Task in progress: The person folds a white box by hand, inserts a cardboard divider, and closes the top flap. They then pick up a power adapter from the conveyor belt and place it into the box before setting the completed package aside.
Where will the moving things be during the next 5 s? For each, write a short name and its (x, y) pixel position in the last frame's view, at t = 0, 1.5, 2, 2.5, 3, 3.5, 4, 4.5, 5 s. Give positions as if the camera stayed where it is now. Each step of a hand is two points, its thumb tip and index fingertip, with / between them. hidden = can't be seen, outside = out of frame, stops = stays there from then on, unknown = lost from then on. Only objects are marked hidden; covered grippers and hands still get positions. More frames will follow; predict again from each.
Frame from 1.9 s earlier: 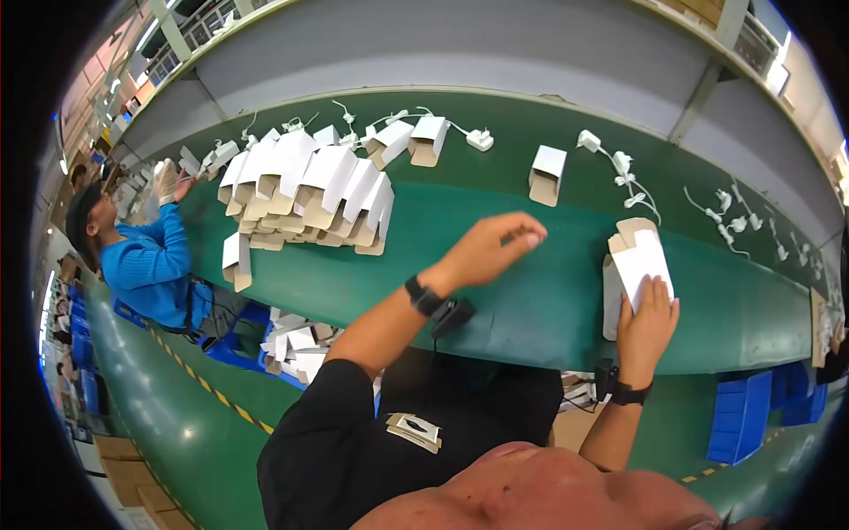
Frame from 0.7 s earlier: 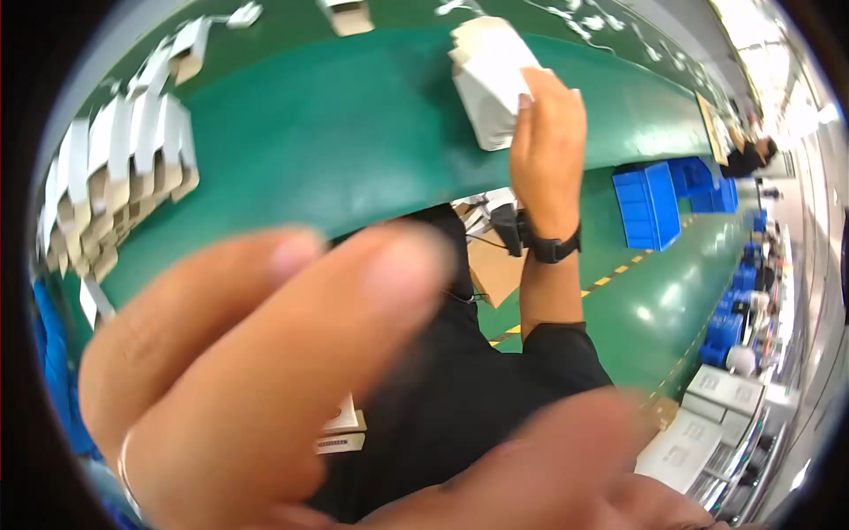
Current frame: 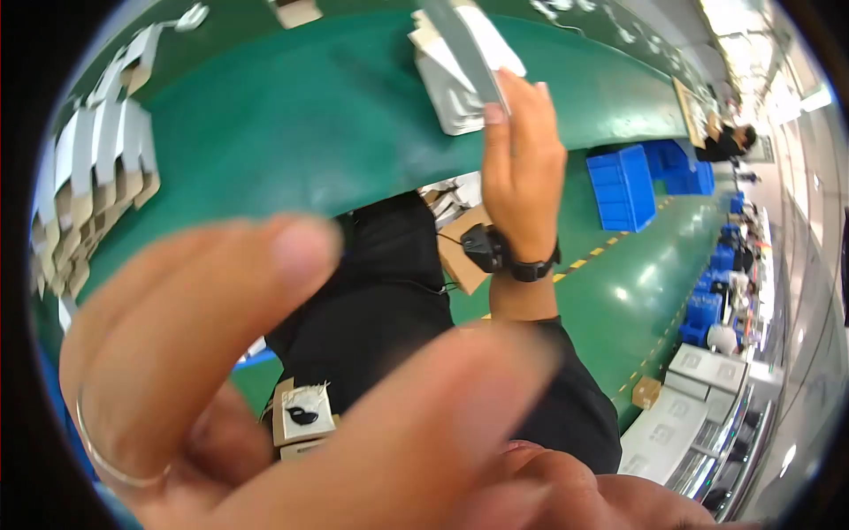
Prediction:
white cardboard box: (464, 48) (500, 84) (502, 84) (337, 110) (367, 175) (353, 191) (355, 210) (360, 223) (360, 230)
left hand: (373, 525)/outside (408, 459)/(438, 357) (272, 442)/(272, 431) (244, 300)/(230, 259) (360, 228)/(367, 121) (358, 209)/(308, 88) (339, 197)/(338, 142) (356, 223)/(319, 135) (347, 208)/(344, 143)
right hand: (493, 108)/(488, 78) (515, 124)/(512, 98) (516, 127)/(511, 103) (408, 149)/(386, 131) (419, 149)/(415, 116) (406, 175)/(400, 131) (382, 160)/(371, 142) (388, 180)/(379, 163) (390, 185)/(373, 162)

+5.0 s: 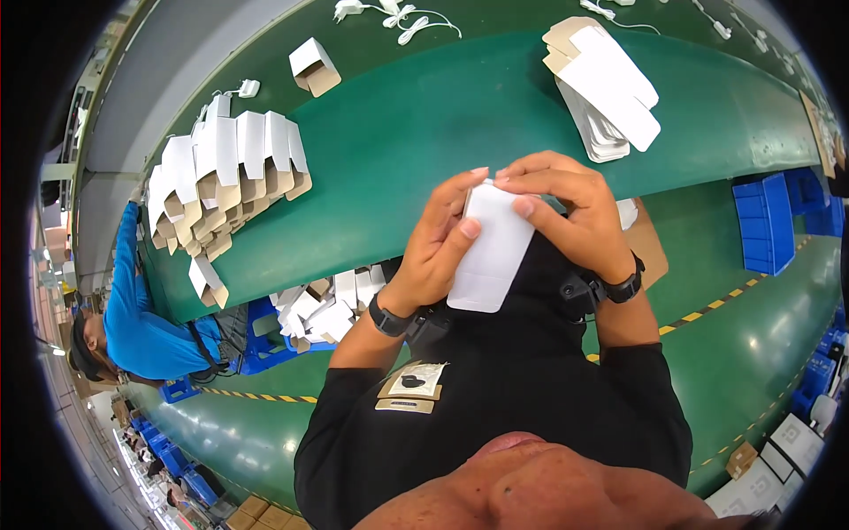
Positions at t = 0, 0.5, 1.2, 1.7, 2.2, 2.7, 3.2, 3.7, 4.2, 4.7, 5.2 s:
white cardboard box: (490, 245) (508, 175) (447, 10) (475, 9) stops
white cardboard box: hidden (616, 77) (627, 47) (504, 154) (536, 223) (592, 193) (631, 206) (627, 197) (626, 194) (622, 171) (534, 35)
left hand: (480, 226)/(476, 169) (483, 156)/(481, 122) (427, 33)/(425, 25) (461, 186)/(473, 132) (495, 256)/(505, 178) (530, 200)/(488, 111) (561, 197)/(542, 125) (574, 207)/(543, 131) (574, 224)/(567, 158) (561, 200)/(564, 154) (484, 20)/(467, 10)
right hand: (517, 207)/(503, 187) (538, 165)/(527, 134) (623, 112)/(630, 77) (518, 183)/(521, 133) (545, 208)/(545, 171) (577, 185)/(568, 146) (598, 165)/(584, 147) (619, 187)/(609, 169) (610, 186)/(600, 169) (606, 181)/(592, 157) (658, 147)/(655, 119)

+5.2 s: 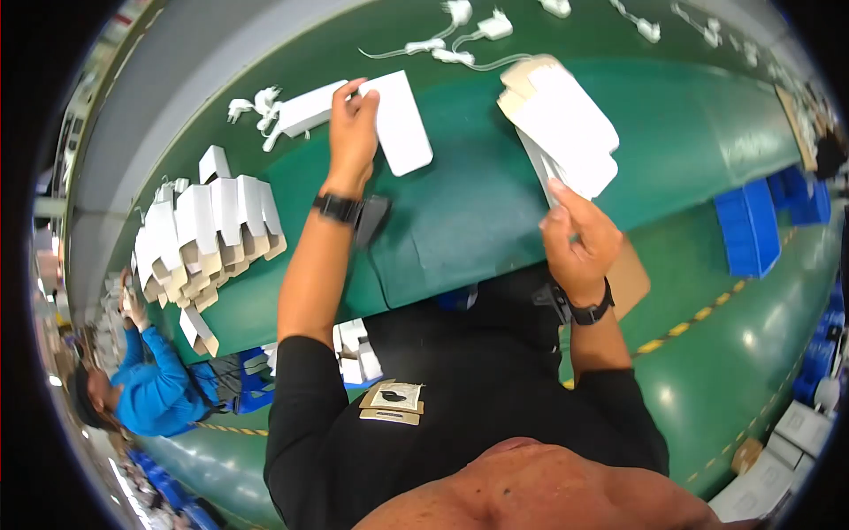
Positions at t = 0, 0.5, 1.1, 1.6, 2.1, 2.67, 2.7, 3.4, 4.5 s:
white cardboard box: (398, 122) (303, 105) stops
white cardboard box: (564, 130) (561, 112) (412, 262) (451, 327) (459, 332) (452, 318) (451, 318) (471, 261) (429, 55)
white cardboard box: hidden hidden hidden hidden hidden hidden hidden (580, 132) (397, 216)
left hand: (376, 96)/(363, 84) (394, 91)/(386, 77) (387, 315)/(418, 211) (440, 343)/(408, 241) (447, 333)/(430, 267) (443, 325)/(416, 251) (444, 325)/(418, 251) (447, 236)/(445, 190) (411, 260)/(418, 175)
right hand: (552, 218)/(542, 189) (579, 167)/(585, 137) (466, 269)/(460, 241) (498, 329)/(480, 284) (484, 290)/(460, 265) (481, 279)/(467, 271) (481, 278)/(467, 270) (515, 240)/(507, 207) (453, 276)/(447, 242)

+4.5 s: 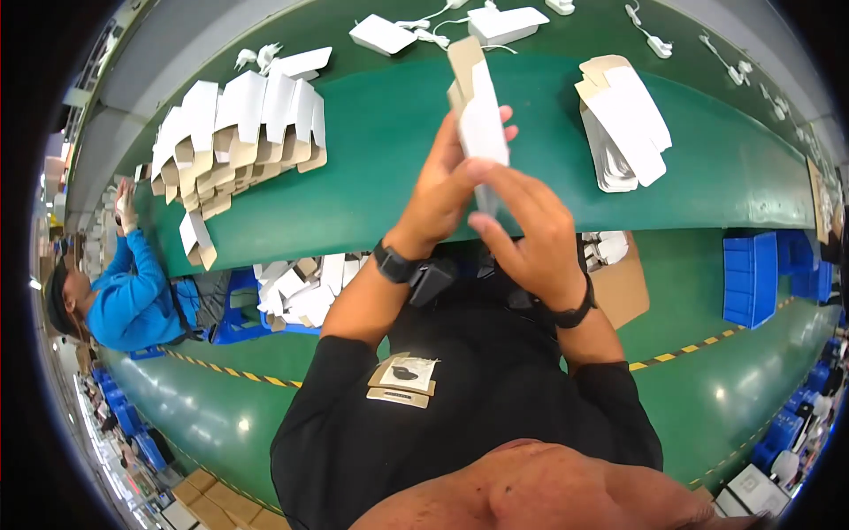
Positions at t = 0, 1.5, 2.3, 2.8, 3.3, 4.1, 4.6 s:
white cardboard box: (479, 122) (538, 225) (595, 214) (621, 183) (521, 21) (557, 24) (557, 24)
white cardboard box: hidden hidden hidden (674, 123) (653, 110) (572, 228) (634, 212)
left hand: (481, 163)/(491, 108) (498, 205)/(487, 143) (555, 212)/(558, 161) (583, 182)/(595, 143) (498, 28)/(491, 19) (560, 248)/(558, 189) (621, 212)/(600, 133)
right hand: (507, 197)/(510, 164) (542, 196)/(540, 180) (598, 207)/(592, 181) (619, 187)/(616, 162) (638, 149)/(660, 123) (600, 196)/(600, 174) (655, 202)/(656, 169)

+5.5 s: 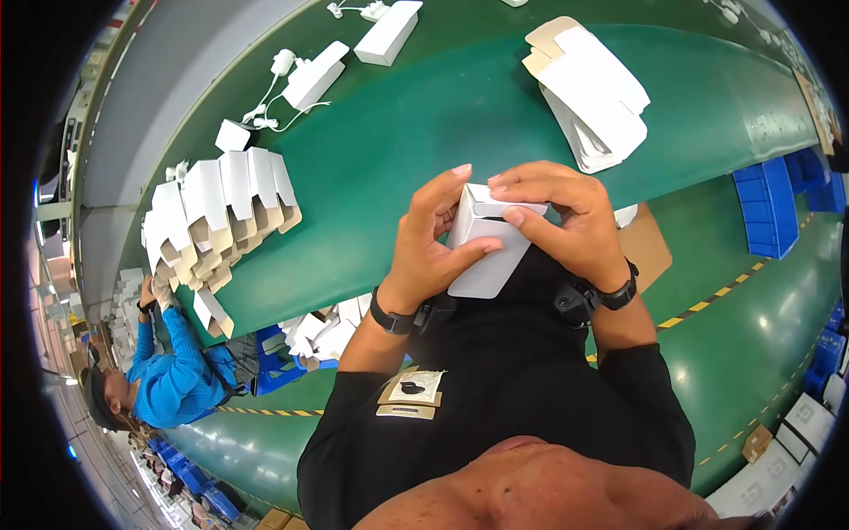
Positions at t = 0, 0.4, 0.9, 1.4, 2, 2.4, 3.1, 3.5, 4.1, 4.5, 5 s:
white cardboard box: (491, 241) (491, 269) (487, 275) (429, 110) (346, 66) stops
white cardboard box: hidden hidden hidden (587, 74) (651, 93) (508, 232) (506, 259) (491, 263) (495, 262) (423, 20) (436, 31)
white cardboard box: hidden hidden hidden hidden hidden hidden hidden hidden hidden (628, 82) (685, 67)
left hand: (502, 251)/(466, 172) (507, 255)/(486, 190) (530, 232)/(509, 168) (453, 116)/(438, 98) (529, 81)/(504, 37) (491, 266)/(495, 160) (489, 248)/(464, 174) (491, 254)/(445, 174) (510, 244)/(506, 188) (450, 40)/outside (551, 49)/(539, 16)
right hand: (518, 212)/(503, 197) (524, 222)/(508, 206) (554, 197)/(541, 168) (580, 137)/(589, 93) (646, 149)/(648, 120) (552, 213)/(549, 172) (528, 208)/(511, 181) (514, 223)/(503, 210) (537, 229)/(520, 204) (633, 119)/(640, 89) (705, 113)/(705, 101)

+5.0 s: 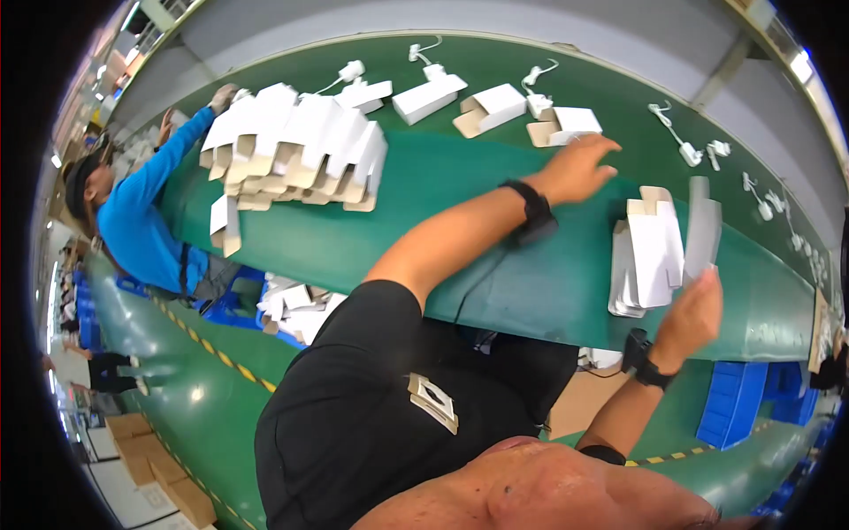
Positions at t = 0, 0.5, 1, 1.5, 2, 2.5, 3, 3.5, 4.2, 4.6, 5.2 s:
white cardboard box: (702, 232) (502, 268) (521, 297) (494, 323) (503, 328) (559, 153) (594, 126) stops
white cardboard box: hidden hidden hidden hidden hidden (656, 232) (669, 223) (565, 304) (555, 329) (566, 303) (559, 341)
left hand: (611, 178)/(617, 149) (482, 304)/(532, 241) (523, 309)/(522, 226) (501, 297)/(494, 225) (505, 323)/(517, 268) (565, 174)/(576, 138) (605, 157)/(608, 130) (519, 315)/(552, 250) (526, 364)/(562, 286) (540, 294)/(549, 233) (554, 307)/(562, 254)
right hand: (700, 270)/(705, 262) (542, 301)/(547, 276) (552, 305)/(568, 270) (534, 297)/(529, 281) (536, 310)/(533, 291) (624, 258)/(651, 235) (643, 254)/(661, 242) (589, 309)/(602, 282) (570, 358)/(575, 329) (576, 316)/(602, 273) (588, 317)/(592, 302)

